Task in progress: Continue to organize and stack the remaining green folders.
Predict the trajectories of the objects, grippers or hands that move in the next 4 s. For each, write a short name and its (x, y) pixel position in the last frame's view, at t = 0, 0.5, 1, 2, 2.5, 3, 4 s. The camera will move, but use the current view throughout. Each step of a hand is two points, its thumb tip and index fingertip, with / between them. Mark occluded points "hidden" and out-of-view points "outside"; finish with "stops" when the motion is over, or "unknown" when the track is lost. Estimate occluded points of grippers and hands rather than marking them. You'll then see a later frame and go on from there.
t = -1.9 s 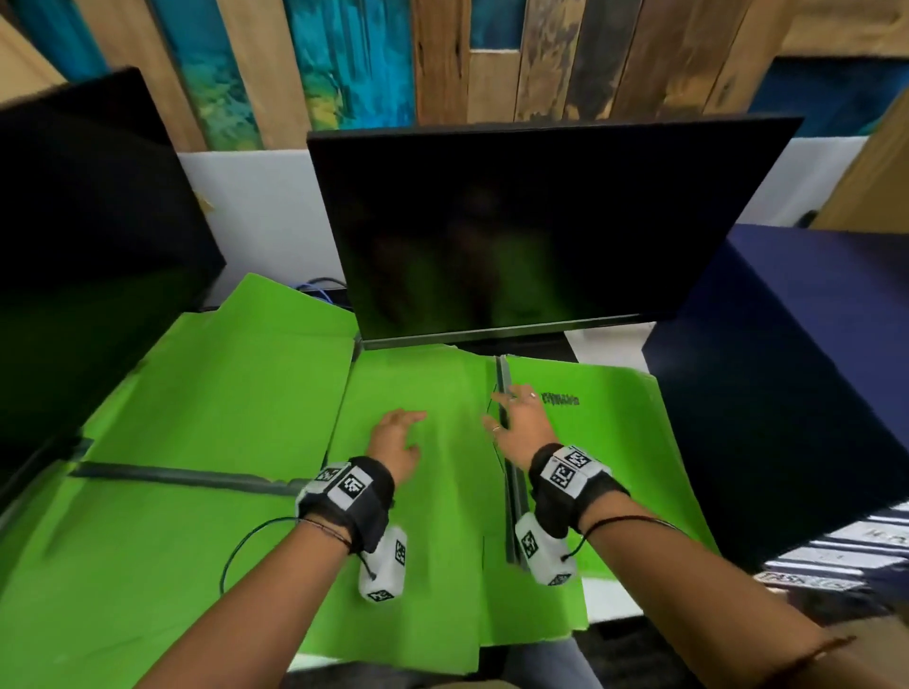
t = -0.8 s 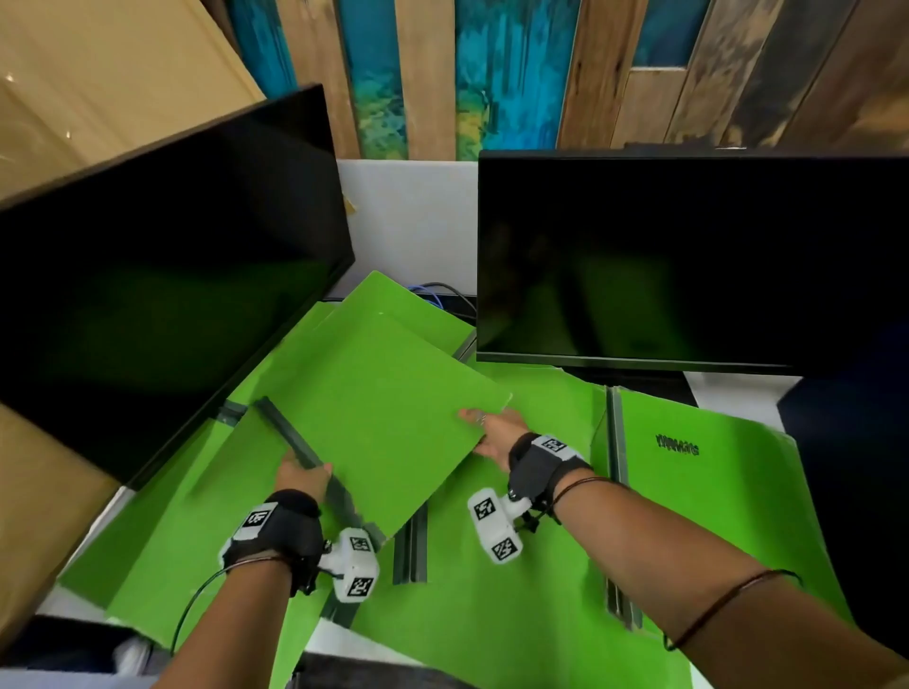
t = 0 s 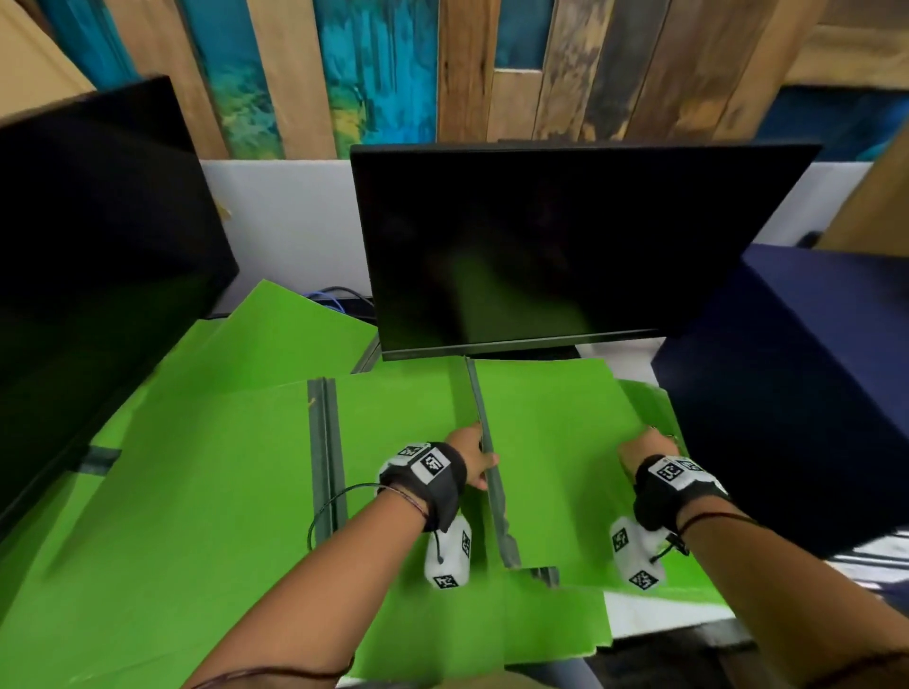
green folder with grey spine: (561, 466) (622, 471) (622, 471) (622, 471) (622, 471) (622, 471) hidden
green folder with grey spine: (405, 426) (405, 426) (405, 426) (362, 506) (352, 449) (441, 425) (613, 465)
left hand: (497, 461)/(488, 440) (481, 442)/(469, 394) (308, 508)/(249, 454) (227, 462)/(103, 450) unknown
right hand: (625, 455)/(631, 454) (538, 414)/(555, 389) (450, 426)/(486, 420) (488, 409)/(478, 377) (457, 372)/(453, 347) (512, 340)/(514, 335) (569, 438)/(590, 407)

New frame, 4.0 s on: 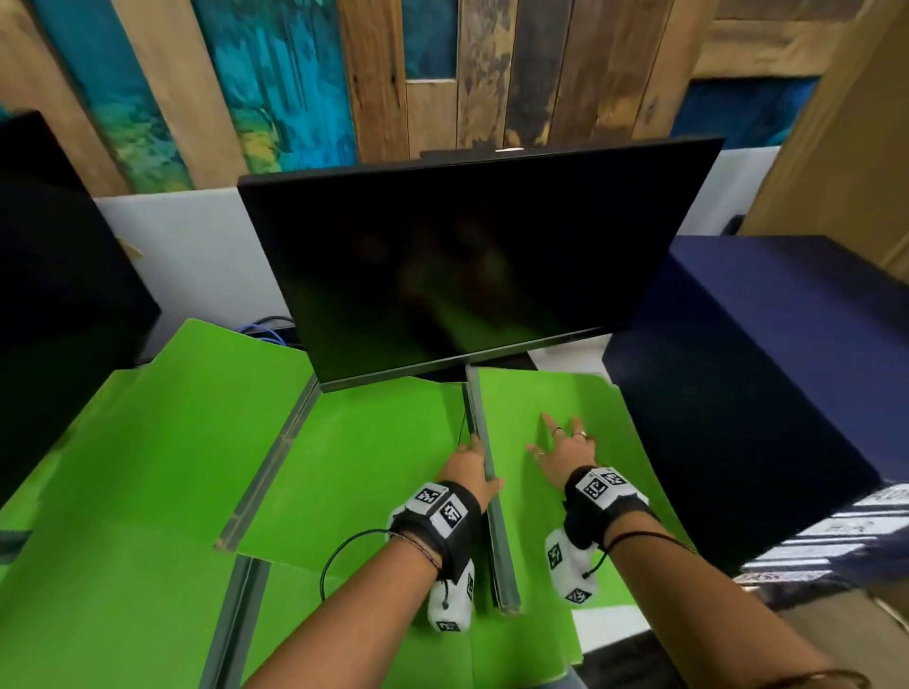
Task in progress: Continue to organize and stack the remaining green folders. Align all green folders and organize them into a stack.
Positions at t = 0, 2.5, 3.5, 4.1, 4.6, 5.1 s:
green folder with grey spine: (557, 483) (491, 581) (491, 581) (491, 581) hidden hidden
glossy green folder with grey spine: (213, 419) (291, 581) (226, 521) (360, 380) (532, 463) (566, 489)
left hand: (500, 478)/(473, 431) (129, 626)/(103, 628) (237, 454)/(213, 420) (283, 345)/(257, 305) (466, 457)/(430, 402) (495, 471)/(473, 425)
right hand: (524, 448)/(543, 413) (350, 457)/(372, 430) (285, 397)/(291, 343) (436, 332)/(462, 327) (570, 404)/(606, 412) (534, 467)/(573, 426)

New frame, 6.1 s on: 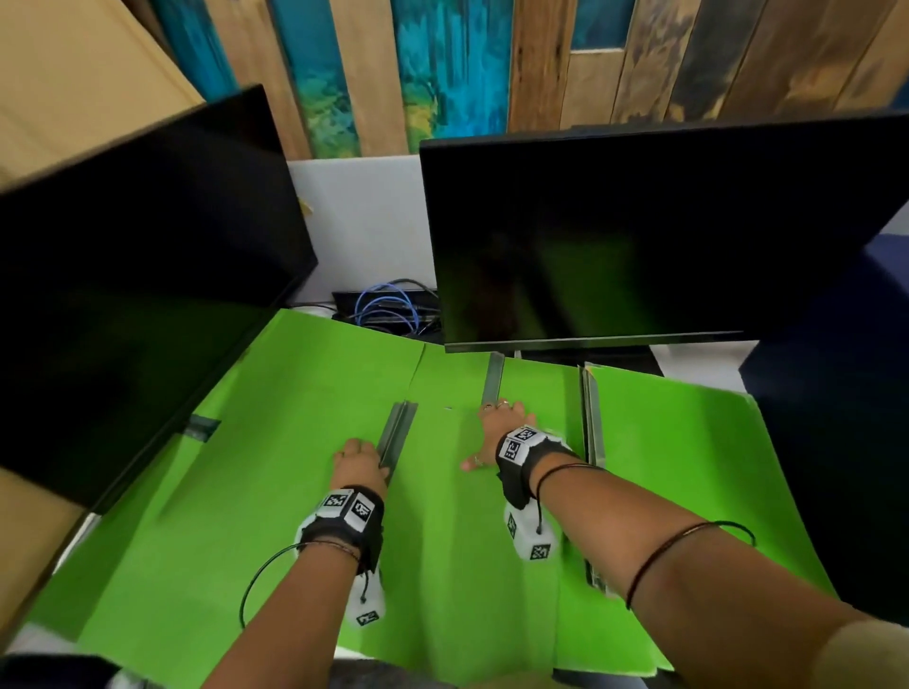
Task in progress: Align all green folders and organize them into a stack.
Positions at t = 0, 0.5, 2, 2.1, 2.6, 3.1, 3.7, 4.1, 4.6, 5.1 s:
green folder with grey spine: (454, 526) (442, 503) (394, 397) (435, 412) (661, 459) (702, 492) (696, 469) stops
green folder with grey spine: hidden hidden (449, 587) (449, 587) (449, 587) (449, 587) (449, 587) (449, 587) (444, 489) (511, 470)
left hand: (384, 464)/(368, 452) (405, 418)/(344, 409) (363, 338)/(333, 296) (389, 335)/(361, 296) (571, 426)/(552, 381) (613, 459)/(583, 408) (466, 434)/(465, 401) (417, 463)/(383, 435) (390, 409)/(382, 404) (439, 408)/(426, 404)
right hand: (461, 465)/(488, 409) (425, 397)/(444, 379) (510, 290)/(505, 283) (538, 283)/(537, 280) (710, 351)/(745, 366) (634, 442)/(688, 406) (541, 415)/(541, 397) (470, 450)/(496, 407) (477, 405)/(503, 381) (561, 377)/(583, 373)

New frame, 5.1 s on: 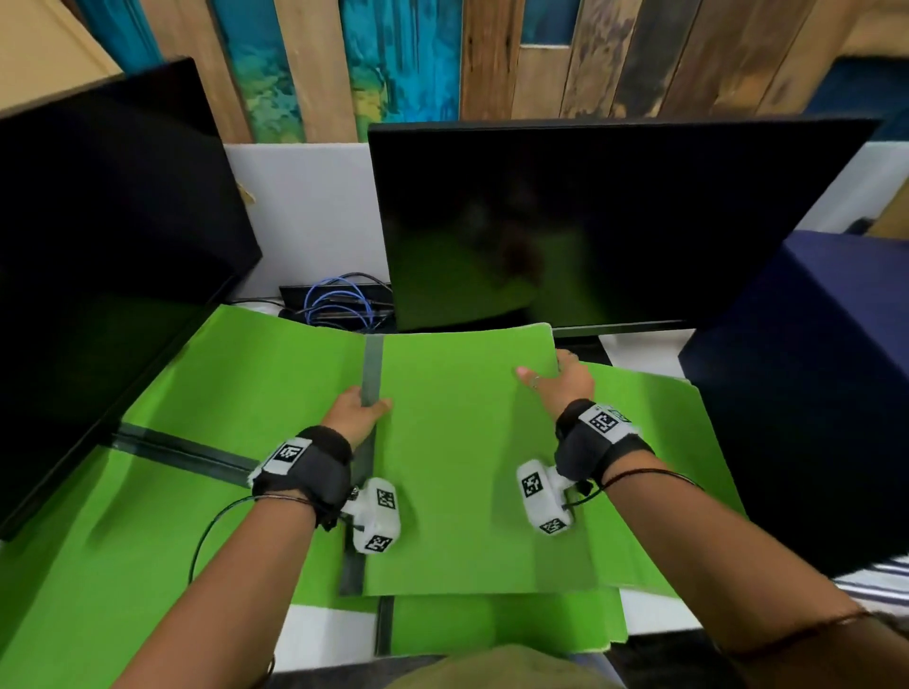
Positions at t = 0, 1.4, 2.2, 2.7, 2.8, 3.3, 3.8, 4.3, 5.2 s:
green folder with grey spine: (469, 462) (655, 461) (655, 461) (655, 461) (655, 461) hidden hidden hidden hidden
green folder with grey spine: (497, 622) (497, 622) (435, 487) (481, 475) (506, 469) (615, 462) (641, 453) stops
green folder with grey spine: (241, 391) (241, 391) (241, 391) (241, 391) (241, 391) (241, 391) (241, 391) (241, 391) (285, 376)
left hand: (395, 404)/(382, 400) (437, 436)/(395, 436) (348, 395)/(333, 395) (399, 416)/(389, 411) (421, 439)/(418, 430) (533, 429)/(513, 406) (493, 423)/(492, 393) (303, 483)/(198, 457) (265, 414)/(170, 483)
right hand: (517, 368)/(538, 363) (531, 448)/(517, 422) (498, 415)/(511, 424) (551, 401)/(553, 409) (577, 407)/(579, 418) (571, 426)/(613, 390) (589, 430)/(611, 398) (379, 433)/(386, 429) (410, 413)/(415, 392)

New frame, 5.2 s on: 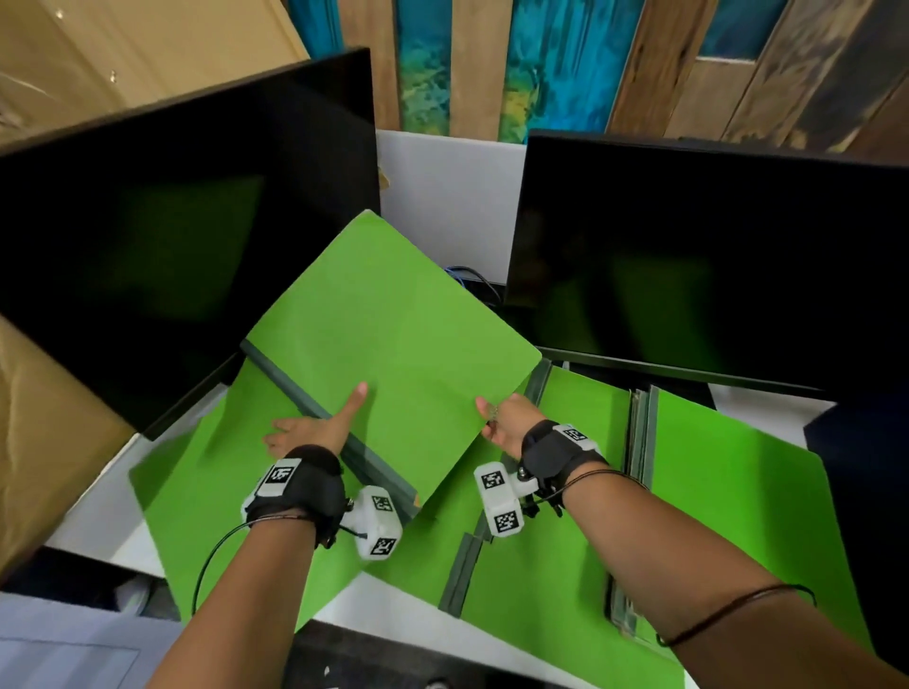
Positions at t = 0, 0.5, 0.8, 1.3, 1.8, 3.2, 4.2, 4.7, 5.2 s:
green folder with grey spine: (391, 355) (402, 355) (400, 315) (462, 385) (671, 507) (715, 504) (662, 489) (656, 540) (646, 558)
green folder with grey spine: (575, 426) (575, 426) (575, 426) (575, 426) (575, 426) (575, 426) (575, 426) (517, 484) (521, 497)
left hand: (365, 385)/(273, 425) (368, 358)/(316, 358) (366, 327)/(335, 314) (384, 369)/(379, 361) (610, 464)/(573, 440) (676, 471)/(607, 412) (569, 380)/(565, 371) (549, 425)/(556, 372) (554, 398)/(532, 376)
right hand: (494, 417)/(501, 397) (489, 418)/(504, 409) (481, 357)/(527, 329) (543, 366)/(544, 339) (724, 479)/(762, 473) (794, 444)/(837, 483) (748, 399)/(751, 428) (728, 465)/(757, 516) (704, 482)/(735, 535)

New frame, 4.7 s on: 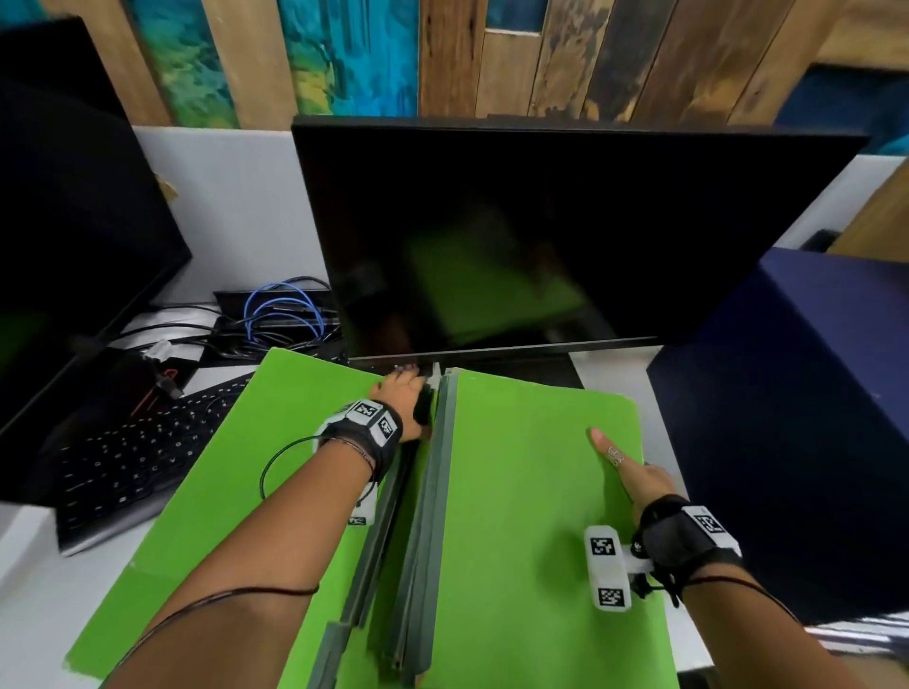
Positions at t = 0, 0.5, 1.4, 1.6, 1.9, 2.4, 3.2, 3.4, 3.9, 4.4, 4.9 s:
green folder with grey spine: (540, 526) (536, 542) (513, 523) (507, 516) (534, 519) hidden hidden hidden hidden hidden hidden
green folder with grey spine: (398, 511) (402, 528) (359, 586) outside hidden (514, 505) (502, 538) stops
green folder with grey spine: outside outside outside outside outside outside outside outside (331, 625) (328, 657) outside
left hand: (426, 432)/(423, 373) (425, 403)/(399, 384) (427, 388)/(443, 405) (488, 366)/(499, 385) (540, 247)/(497, 251) (417, 318)/(413, 277) (366, 476)/(363, 434) (386, 487)/(369, 420) (381, 498)/(344, 434) (355, 452)/(330, 449) (333, 456)/(312, 444)
right hand: (588, 431)/(622, 465) (574, 450)/(609, 486) (551, 424)/(576, 471) (547, 428)/(570, 469) (535, 399)/(574, 421) (567, 399)/(583, 396) (533, 456)/(593, 458) (517, 459)/(588, 460) (511, 473)/(586, 469) (507, 486)/(580, 466) (512, 469)/(563, 439)

